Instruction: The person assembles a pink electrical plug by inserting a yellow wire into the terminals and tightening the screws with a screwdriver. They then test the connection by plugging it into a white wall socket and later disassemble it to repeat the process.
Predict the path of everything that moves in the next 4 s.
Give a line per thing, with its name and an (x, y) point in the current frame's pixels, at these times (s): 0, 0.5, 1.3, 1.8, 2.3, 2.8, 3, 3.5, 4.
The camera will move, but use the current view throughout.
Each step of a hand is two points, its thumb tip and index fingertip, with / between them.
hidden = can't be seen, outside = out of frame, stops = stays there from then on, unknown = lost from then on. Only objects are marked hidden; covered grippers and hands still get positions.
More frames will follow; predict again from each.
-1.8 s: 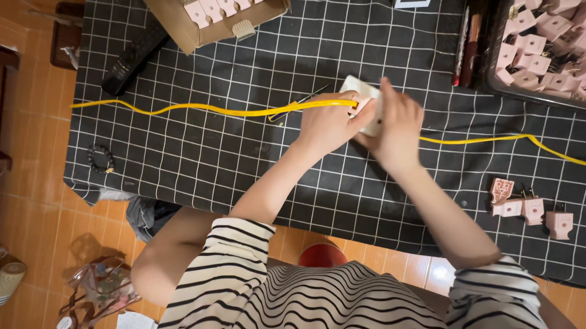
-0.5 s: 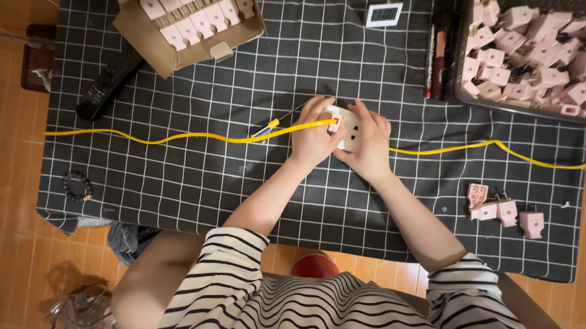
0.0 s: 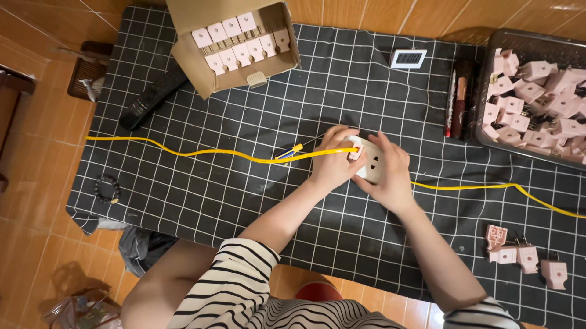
white wall socket: (368, 159) (367, 159) (366, 159) (366, 159) (366, 159) (366, 159) (366, 159) (365, 156) (357, 148)
pink plug body: (355, 152) (355, 152) (354, 152) (354, 152) (354, 151) (354, 151) (354, 152) (352, 153) (369, 158)
left hand: (364, 150)/(356, 146) (366, 151)/(355, 149) (367, 152)/(355, 149) (367, 152)/(354, 150) (367, 152)/(354, 150) (367, 152)/(354, 150) (367, 152)/(355, 151) (364, 149)/(349, 148) (374, 159)/(362, 155)
right hand: (353, 178)/(379, 132) (353, 178)/(390, 130) (353, 178)/(384, 132) (352, 178)/(369, 142) (351, 177)/(385, 129) (350, 178)/(368, 142) (351, 178)/(378, 134) (356, 180)/(385, 130) (347, 182)/(394, 133)

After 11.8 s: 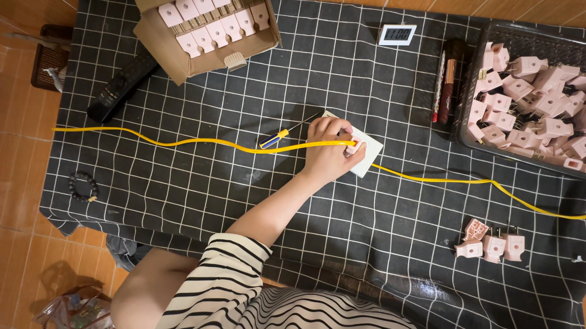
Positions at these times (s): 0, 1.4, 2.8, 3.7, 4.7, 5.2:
white wall socket: (357, 146) (353, 145) (396, 94) stops
pink plug body: (353, 145) (349, 133) (360, 127) (351, 132) stops
yellow and blue screwdriver: (281, 134) (281, 134) (285, 135) (318, 152) (318, 151) (315, 145)
left hand: (364, 149)/(352, 140) (350, 135)/(358, 129) (331, 137)/(325, 152) (311, 161)/(320, 149) (306, 161)/(324, 150) (317, 152)/(302, 151)

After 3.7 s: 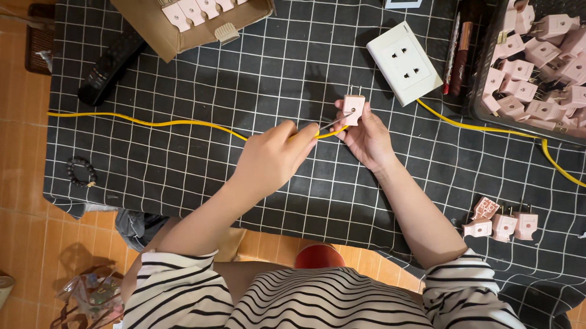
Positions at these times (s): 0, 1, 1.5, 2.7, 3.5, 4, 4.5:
pink plug body: (353, 109) (349, 110) (350, 109) (351, 110) (361, 100) (359, 108) (359, 108)
pink plug cover: hidden hidden hidden (313, 89) (297, 92) stops
yellow and blue screwdriver: (318, 132) (318, 130) (315, 124) (305, 104) (327, 130) (330, 135) (331, 134)
brass plug prong: hidden hidden hidden hidden (355, 98) (363, 109) (356, 109)
brass plug prong: hidden hidden hidden hidden (362, 94) (369, 103) (364, 112)
left hand: (310, 140)/(319, 128) (304, 142)/(323, 129) (315, 131)/(300, 131) (327, 111)/(315, 76) (343, 123)/(333, 124) (346, 129)/(335, 129) (347, 129)/(338, 132)
right hand: (366, 104)/(336, 102) (362, 104)/(336, 102) (360, 105)/(336, 103) (361, 106)/(341, 104) (363, 106)/(364, 92) (378, 104)/(372, 94) (364, 112)/(368, 109)

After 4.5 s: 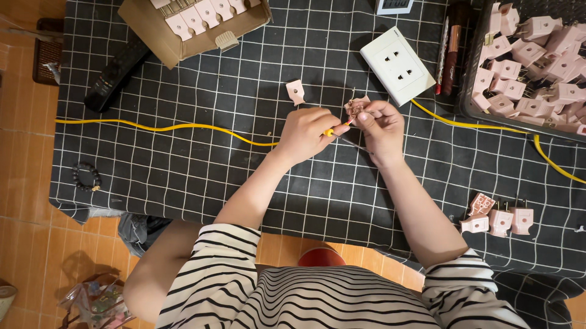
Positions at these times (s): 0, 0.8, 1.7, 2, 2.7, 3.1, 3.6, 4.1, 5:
yellow and blue screwdriver: (330, 133) (330, 135) (329, 132) (322, 108) (316, 109) (317, 110) (317, 109) (318, 108) (304, 95)
brass plug prong: (353, 106) (341, 138) stops
left hand: (345, 126)/(335, 129) (347, 128)/(337, 130) (346, 131)/(339, 124) (320, 112)/(330, 100) (312, 111)/(318, 109) (313, 111)/(318, 110) (313, 112)/(317, 110) (311, 109)/(317, 101) (307, 103)/(310, 90)
right hand: (361, 111)/(365, 107) (373, 102)/(360, 99) (374, 104)/(365, 107) (381, 98)/(373, 97) (371, 100)/(366, 101) stops

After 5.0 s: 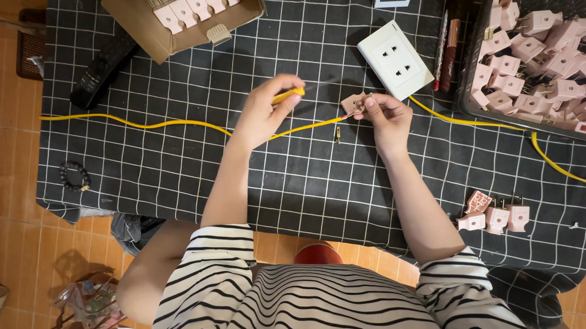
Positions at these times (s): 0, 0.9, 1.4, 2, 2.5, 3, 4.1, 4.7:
pink plug body: (352, 104) (352, 104) (352, 104) (352, 104) (352, 104) (353, 104) (342, 124) (346, 121)
yellow wire: (201, 123) (196, 132) (183, 137) (166, 138) (171, 136) stops
yellow and blue screwdriver: (299, 91) (331, 121) (290, 88) (238, 66) (243, 71) stops
brass plug prong: (359, 107) (348, 119) (356, 104) (354, 105) (343, 111) (335, 105) (338, 122) (341, 114)
left hand: (302, 99)/(305, 86) (333, 126)/(333, 120) (295, 93)/(292, 85) (240, 72)/(235, 61) (330, 116)/(344, 112) (324, 101)/(330, 99) (330, 112)/(336, 115) (322, 105)/(330, 103)
right hand: (366, 97)/(362, 97) (349, 110)/(345, 113) (362, 97)/(355, 99) (358, 105)/(355, 100) (343, 119)/(343, 108) (343, 113)/(348, 90) (339, 131)/(331, 114) (341, 118)/(335, 111)

